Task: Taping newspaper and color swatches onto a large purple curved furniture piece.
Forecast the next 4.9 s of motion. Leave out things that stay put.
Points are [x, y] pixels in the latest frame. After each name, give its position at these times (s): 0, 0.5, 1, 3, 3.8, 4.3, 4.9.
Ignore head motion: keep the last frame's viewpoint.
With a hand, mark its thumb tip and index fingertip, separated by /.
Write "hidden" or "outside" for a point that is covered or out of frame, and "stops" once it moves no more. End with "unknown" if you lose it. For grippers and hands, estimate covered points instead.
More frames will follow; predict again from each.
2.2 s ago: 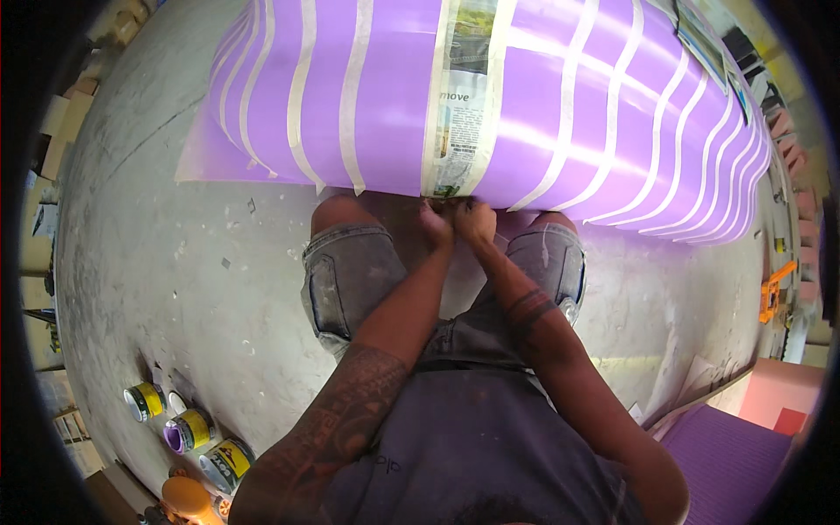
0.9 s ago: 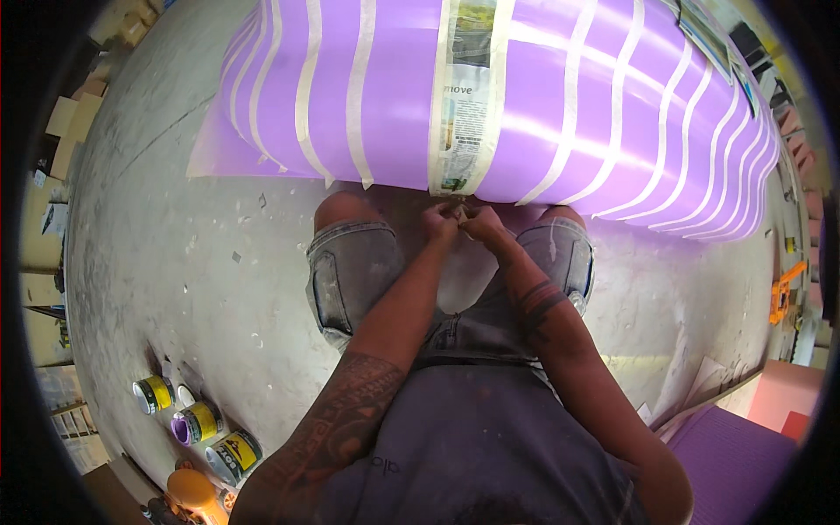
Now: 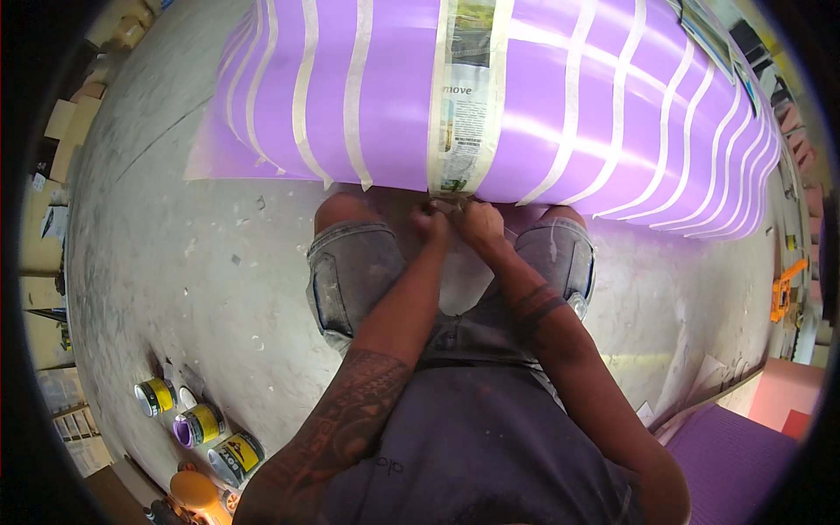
roll of masking tape: hidden hidden hidden hidden [673, 158] [740, 78] [764, 188]
newspaper sheet with yellow and brown advert: [705, 33] [705, 33] [705, 33] [705, 33] [705, 33] [706, 32] [739, 92]
left hand: [432, 201]/[427, 201] [435, 193]/[432, 192] [425, 195]/[417, 202] [450, 192]/[439, 190] [435, 197]/[425, 206] [429, 199]/[431, 208] [499, 200]/[492, 198]
right hand: [447, 208]/[458, 212] [451, 199]/[461, 208] [451, 196]/[460, 210] [468, 206]/[464, 206] [683, 182]/[673, 164] [717, 79]/[737, 61] [740, 166]/[756, 169]

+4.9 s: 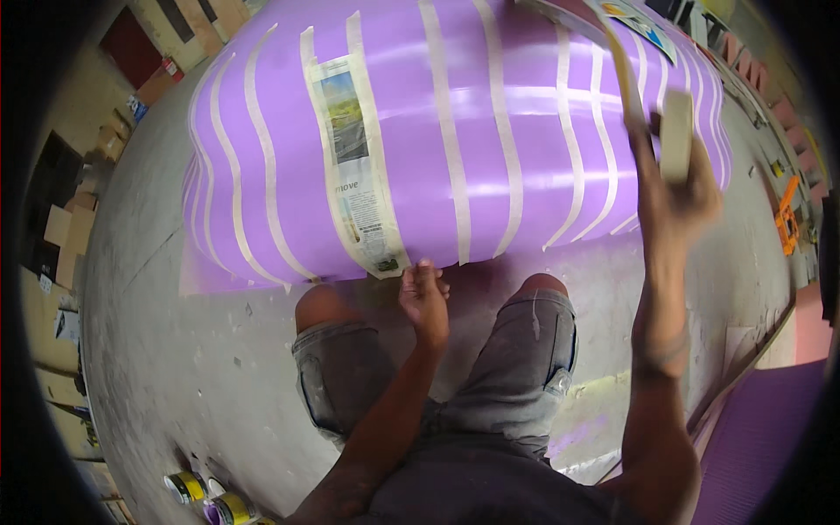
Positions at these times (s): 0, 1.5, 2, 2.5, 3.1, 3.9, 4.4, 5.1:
roll of masking tape: [676, 135] [633, 244] [679, 271] hidden hidden hidden hidden [530, 240]
newspaper sheet with yellow and brown advert: [606, 46] [567, 263] [598, 253] [667, 277] [679, 266] [616, 175] [554, 199] [401, 193]
left hand: [428, 269]/[425, 268] [526, 427]/[548, 296] [540, 441]/[556, 285] [577, 441]/[599, 323] [572, 381]/[575, 322] [541, 333]/[511, 236] [566, 318]/[530, 231] [416, 215]/[431, 207]
right hand: [635, 129]/[659, 120] [663, 200]/[627, 161] [714, 266]/[705, 191] [673, 318]/[661, 273] [626, 335]/[607, 303] [731, 108]/[692, 71] [611, 101]/[555, 79] [493, 304]/[501, 256]

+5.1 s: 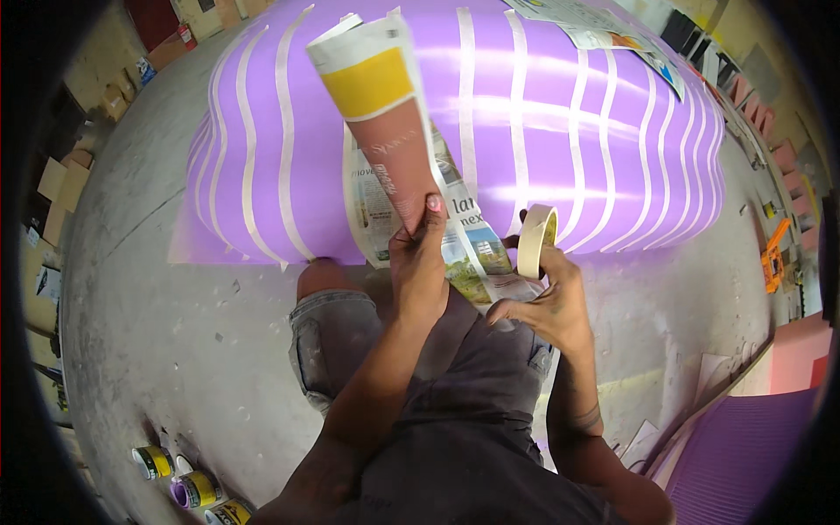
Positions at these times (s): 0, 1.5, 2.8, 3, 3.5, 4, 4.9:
roll of masking tape: [537, 240] hidden [555, 280] [578, 273] [490, 228] [488, 245] [479, 200]
newspaper sheet with yellow and brown advert: [423, 184] [353, 163] [358, 169] [350, 180] [382, 183] [383, 184] [416, 200]
left hand: [439, 204]/[451, 200] [265, 95]/[263, 99] [281, 117]/[274, 111] [302, 108]/[289, 101] [365, 114]/[350, 103] [348, 99]/[350, 107] [405, 123]/[392, 118]
right hand: [497, 295]/[510, 251] [543, 286]/[544, 250] [536, 278]/[545, 258] [557, 274]/[573, 249] [445, 275]/[468, 214] [456, 262]/[468, 224] [440, 221]/[443, 199]

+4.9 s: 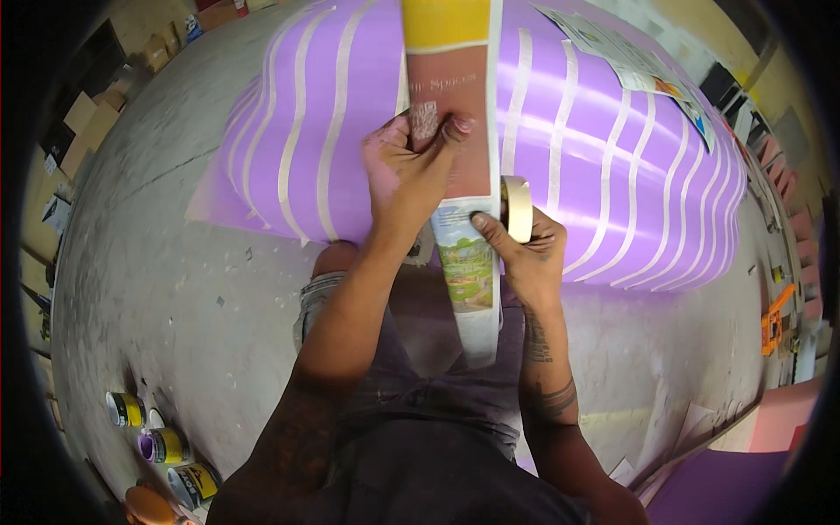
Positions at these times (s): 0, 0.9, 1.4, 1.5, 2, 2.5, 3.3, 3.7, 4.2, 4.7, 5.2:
roll of masking tape: [516, 209] [573, 184] [608, 194] [620, 192] [646, 193] [632, 211] [624, 180] [591, 185] [610, 197] [712, 203] [621, 203]
newspaper sheet with yellow and brown advert: [459, 197] [502, 216] [530, 216] [541, 218] [586, 243] [578, 236] [554, 211] [524, 208] [524, 224] [610, 189] [537, 224]
left hand: [465, 123]/[451, 117] [483, 263]/[483, 245] [481, 296]/[473, 264] [477, 306]/[475, 267] [447, 281]/[468, 288] [418, 264]/[416, 246] [450, 302]/[448, 281] [481, 265]/[480, 262] [468, 268]/[471, 267] [432, 297]/[432, 302] [503, 221]/[501, 212]
right hand: [477, 221]/[483, 202] [545, 169]/[545, 163] [588, 175]/[591, 166] [601, 175]/[602, 163] [665, 218]/[662, 194] [645, 227]/[652, 203] [588, 172]/[596, 164] [552, 182]/[562, 165] [581, 178]/[589, 165] [698, 169]/[704, 156] [579, 192]/[592, 164]

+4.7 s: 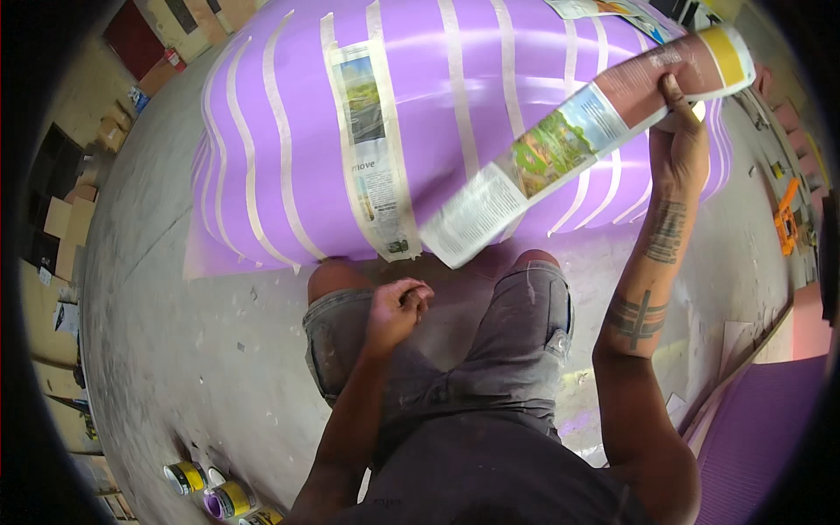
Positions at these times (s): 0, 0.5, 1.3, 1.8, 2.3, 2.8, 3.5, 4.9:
roll of masking tape: [692, 113] [586, 142] [635, 151] [577, 192] [484, 177] [779, 208] hidden [547, 202]
newspaper sheet with yellow and brown advert: [577, 127] [502, 190] [506, 229] [481, 234] [545, 221] [484, 158] [595, 191] [487, 116]
left hand: [429, 288]/[431, 293] [467, 197]/[464, 187] [450, 239]/[457, 233] [454, 227]/[454, 222] [426, 215]/[424, 206] [441, 110]/[437, 109] [578, 100]/[588, 113] [479, 21]/[456, 10]
right hand: [666, 80]/[668, 64] [534, 143]/[541, 107] [610, 153]/[623, 132] [549, 236]/[547, 201] [492, 243]/[499, 232] [742, 195]/[749, 199] [576, 120]/[595, 117] [520, 202]/[523, 193]

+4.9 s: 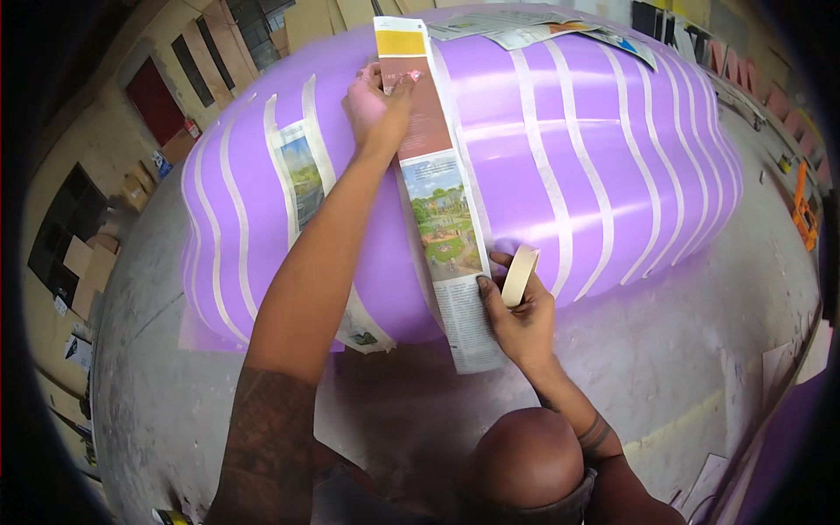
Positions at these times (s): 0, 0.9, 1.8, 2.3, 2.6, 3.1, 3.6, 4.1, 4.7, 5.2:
roll of masking tape: [520, 276] [532, 327] [519, 328] [510, 331] [505, 338] stops
newspaper sheet with yellow and brown advert: [436, 184] [444, 187] [440, 189] [437, 211] [438, 237] [434, 235] [430, 243] [428, 250] [442, 250] [440, 247]
left hand: [417, 76]/[395, 71] [430, 80]/[413, 45] [443, 116]/[419, 50] [440, 138]/[422, 61] [452, 177]/[430, 102] [448, 174]/[429, 106] [446, 181]/[433, 114] unknown
right hand: [485, 281]/[490, 269] [501, 334]/[509, 316] [490, 331]/[495, 331] [482, 332]/[484, 332] [481, 337]/[482, 341] stops

